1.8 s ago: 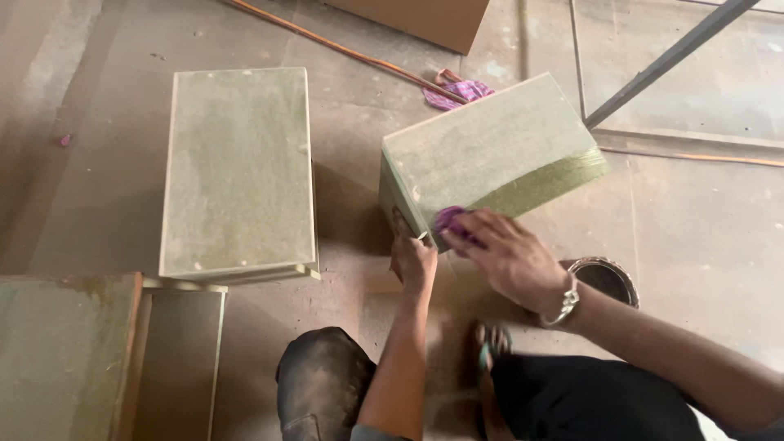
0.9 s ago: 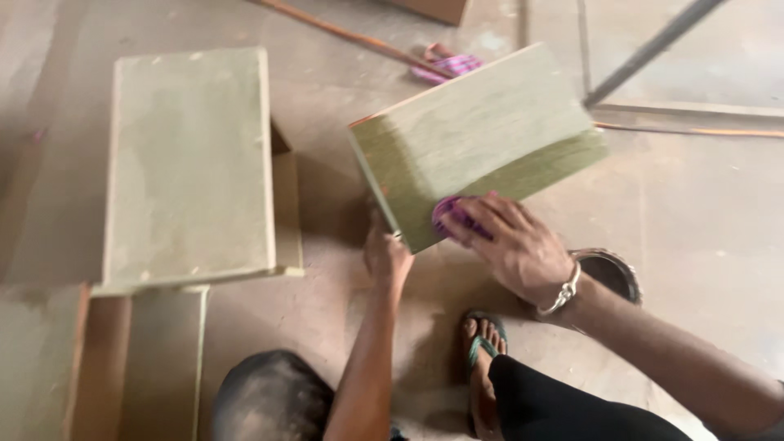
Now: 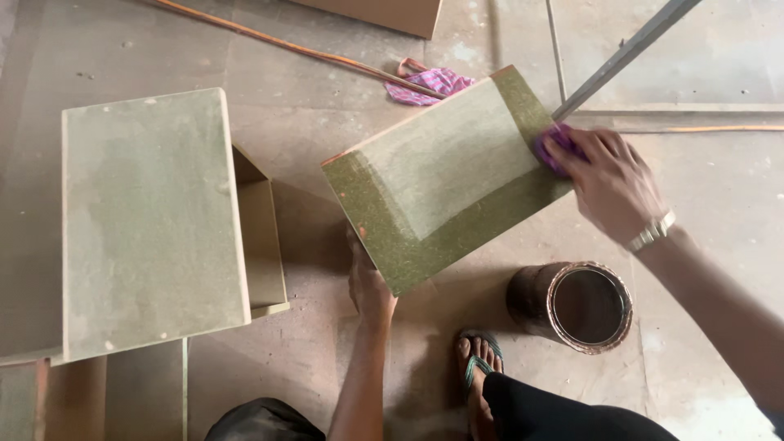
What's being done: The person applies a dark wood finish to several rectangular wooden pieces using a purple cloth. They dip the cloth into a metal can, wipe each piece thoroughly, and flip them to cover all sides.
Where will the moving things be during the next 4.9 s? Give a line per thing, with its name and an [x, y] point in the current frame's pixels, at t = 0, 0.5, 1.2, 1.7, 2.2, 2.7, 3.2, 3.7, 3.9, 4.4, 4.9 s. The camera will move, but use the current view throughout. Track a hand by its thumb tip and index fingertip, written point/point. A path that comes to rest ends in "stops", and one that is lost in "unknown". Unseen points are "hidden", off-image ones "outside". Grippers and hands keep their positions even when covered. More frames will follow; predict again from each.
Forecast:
purple wiping cloth: [555, 147] [418, 123] [437, 125] [539, 114] [505, 165] [394, 276] [614, 245] [606, 284] [603, 299] [596, 333] [586, 299]
green wooden drawer: [443, 179] [452, 179] [450, 180] [450, 183] [451, 183] [457, 177] [460, 183] [626, 157] [667, 158] [539, 191] [539, 191]
left hand: [385, 245]/[355, 225] [385, 249]/[355, 225] [391, 252]/[356, 224] [390, 249]/[352, 224] [391, 254]/[352, 227] [397, 251]/[353, 224] [398, 254]/[362, 227] [503, 229]/[487, 185] [557, 209]/[525, 159] [341, 300]/[284, 333] [250, 298]/[188, 333]
right hand: [576, 166]/[545, 136] [437, 142]/[408, 116] [458, 145]/[427, 122] [548, 148]/[525, 110] [532, 200]/[500, 163] [485, 278]/[442, 256] [623, 252]/[623, 221] [560, 315]/[563, 312] [553, 311]/[554, 311] [606, 329]/[584, 310] [583, 307]/[582, 284]

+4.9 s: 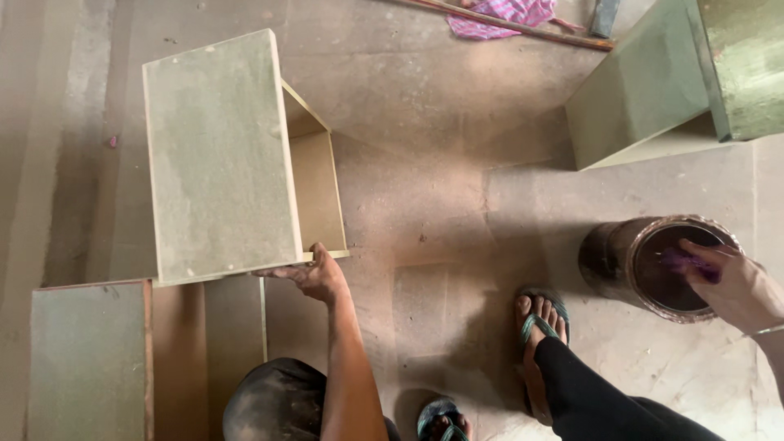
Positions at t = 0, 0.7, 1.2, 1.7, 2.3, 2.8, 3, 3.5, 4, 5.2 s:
purple wiping cloth: [688, 262] [739, 296] [603, 259] [402, 245] [396, 246] [491, 189] [431, 225] [521, 172] [576, 113] [346, 261]
olive wooden drawer: [223, 159] [398, 136] [426, 117] [425, 129] [425, 132] [422, 133] [422, 131] [417, 132] [415, 130] [410, 127]
left hand: [314, 245]/[263, 273] [366, 229]/[354, 213] [377, 214]/[364, 201] [284, 219]/[294, 190] [249, 225]/[298, 188] [256, 229]/[301, 191] [257, 225]/[300, 192] [264, 219]/[298, 197] [265, 215]/[295, 198] [215, 240]/[246, 211]
right hand: [684, 271]/[686, 244] [733, 293]/[736, 273] [634, 263]/[616, 231] [410, 252]/[408, 224] [393, 248]/[392, 228] [496, 183]/[504, 163] [445, 218]/[450, 193] [522, 173]/[534, 152] [591, 129]/[584, 88] [349, 271]/[362, 258]

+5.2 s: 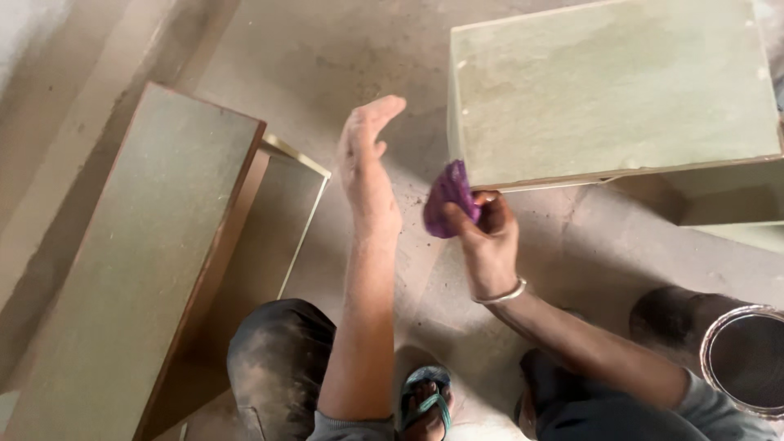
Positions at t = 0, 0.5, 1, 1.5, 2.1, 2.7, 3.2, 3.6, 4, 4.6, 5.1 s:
purple wiping cloth: [450, 202] [485, 248] outside outside outside outside outside [769, 130] [466, 162] [532, 148] [485, 107]
left hand: [362, 117]/[393, 105] [424, 108]/[442, 97] [679, 209]/[703, 198] [686, 224]/[698, 208] [735, 276]/[748, 262] [715, 305]/[720, 288] [702, 293]/[716, 274] [513, 138]/[510, 115] [399, 75]/[424, 75] [422, 63]/[448, 69] [400, 66]/[429, 80]
right hand: [449, 213]/[465, 207] [498, 250]/[510, 223] outside outside outside outside outside [773, 183]/[781, 124] [486, 206]/[467, 170] [582, 181]/[540, 147] [514, 142]/[470, 104]

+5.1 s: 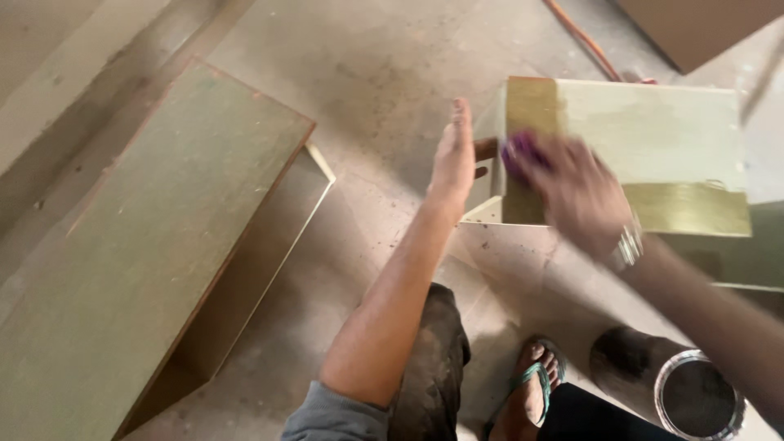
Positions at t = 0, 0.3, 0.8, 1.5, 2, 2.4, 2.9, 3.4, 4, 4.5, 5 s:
purple wiping cloth: [524, 156] [522, 140] [675, 97] [734, 141] [624, 178] [666, 162] [528, 129] [533, 99] [729, 185] [505, 211] [772, 297]
left hand: [455, 104]/[464, 117] [471, 103]/[462, 110] [487, 107]/[482, 109] [505, 116]/[500, 110] [475, 101]/[482, 109] [454, 100]/[471, 109] [435, 99]/[463, 107] [433, 103]/[460, 111] [460, 101]/[476, 113] [448, 178]/[455, 186] [596, 201]/[592, 175]
right hand: [544, 191]/[512, 151] [544, 164]/[513, 130] [672, 120]/[652, 88] [746, 176]/[722, 132] [640, 225]/[611, 172] [664, 192]/[657, 148] [546, 183]/[534, 127] [545, 123]/[540, 84] [742, 226]/[727, 176] [503, 262]/[500, 214] outside

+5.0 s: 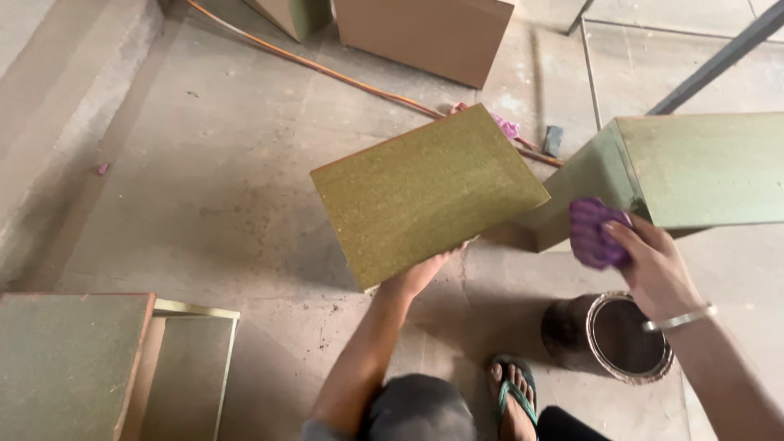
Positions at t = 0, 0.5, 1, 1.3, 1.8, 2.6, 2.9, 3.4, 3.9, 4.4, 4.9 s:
purple wiping cloth: [598, 233] [577, 266] [543, 261] [547, 268] [636, 315] [635, 345] [646, 237] hidden hidden hidden hidden
olive wooden drawer: [429, 196] [408, 205] [281, 317] [265, 310] [326, 275] stops
metal can of wood finish: [615, 336] [615, 336] [615, 336] [615, 336] [641, 315] [767, 236] outside hidden outside outside outside
left hand: [442, 225]/[433, 204] [394, 204]/[388, 193] [272, 317]/[287, 305] [273, 332]/[290, 316] [617, 343]/[576, 291] [569, 368]/[509, 291] [598, 205]/[520, 160] outside outside outside outside
right hand: [610, 227]/[599, 212] [602, 250]/[585, 242] [569, 253]/[553, 246] [576, 262]/[556, 251] [671, 316]/[643, 302] [668, 371]/[640, 331] [661, 239]/[629, 215] outside outside outside outside

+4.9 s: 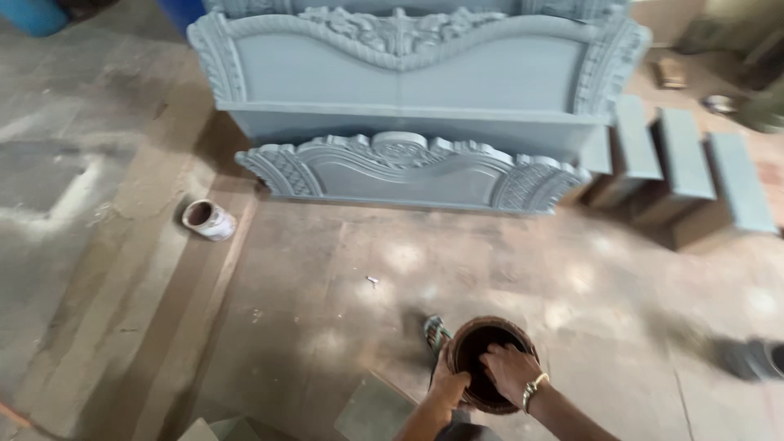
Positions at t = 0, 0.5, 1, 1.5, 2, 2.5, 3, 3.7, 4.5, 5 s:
purple wiping cloth: hidden hidden hidden [250, 304] [229, 328] [223, 321] [213, 323] [220, 315] [203, 373] [203, 367]
metal can of wood finish: [491, 364] [388, 228] [287, 252] [231, 323] [229, 339] [221, 341] stops
pale wooden drawer: [211, 431] [211, 431] [211, 431] [211, 431] [211, 431] [211, 431] outside outside [186, 413] [198, 426]
left hand: [463, 377]/[447, 340] [388, 258]/[363, 251] [315, 272]/[295, 297] [263, 327]/[250, 353] [253, 335]/[244, 359] [232, 345]/[234, 368] outside outside [240, 440]/[233, 431] [271, 431]/[264, 426]
right hand: [491, 368]/[486, 361] [392, 238]/[393, 240] [312, 262]/[312, 266] [244, 305]/[251, 316] [233, 326]/[231, 331] [218, 323]/[217, 331] [208, 330]/[211, 335] [216, 321]/[215, 326] [202, 366]/[194, 379] [206, 362]/[197, 375]

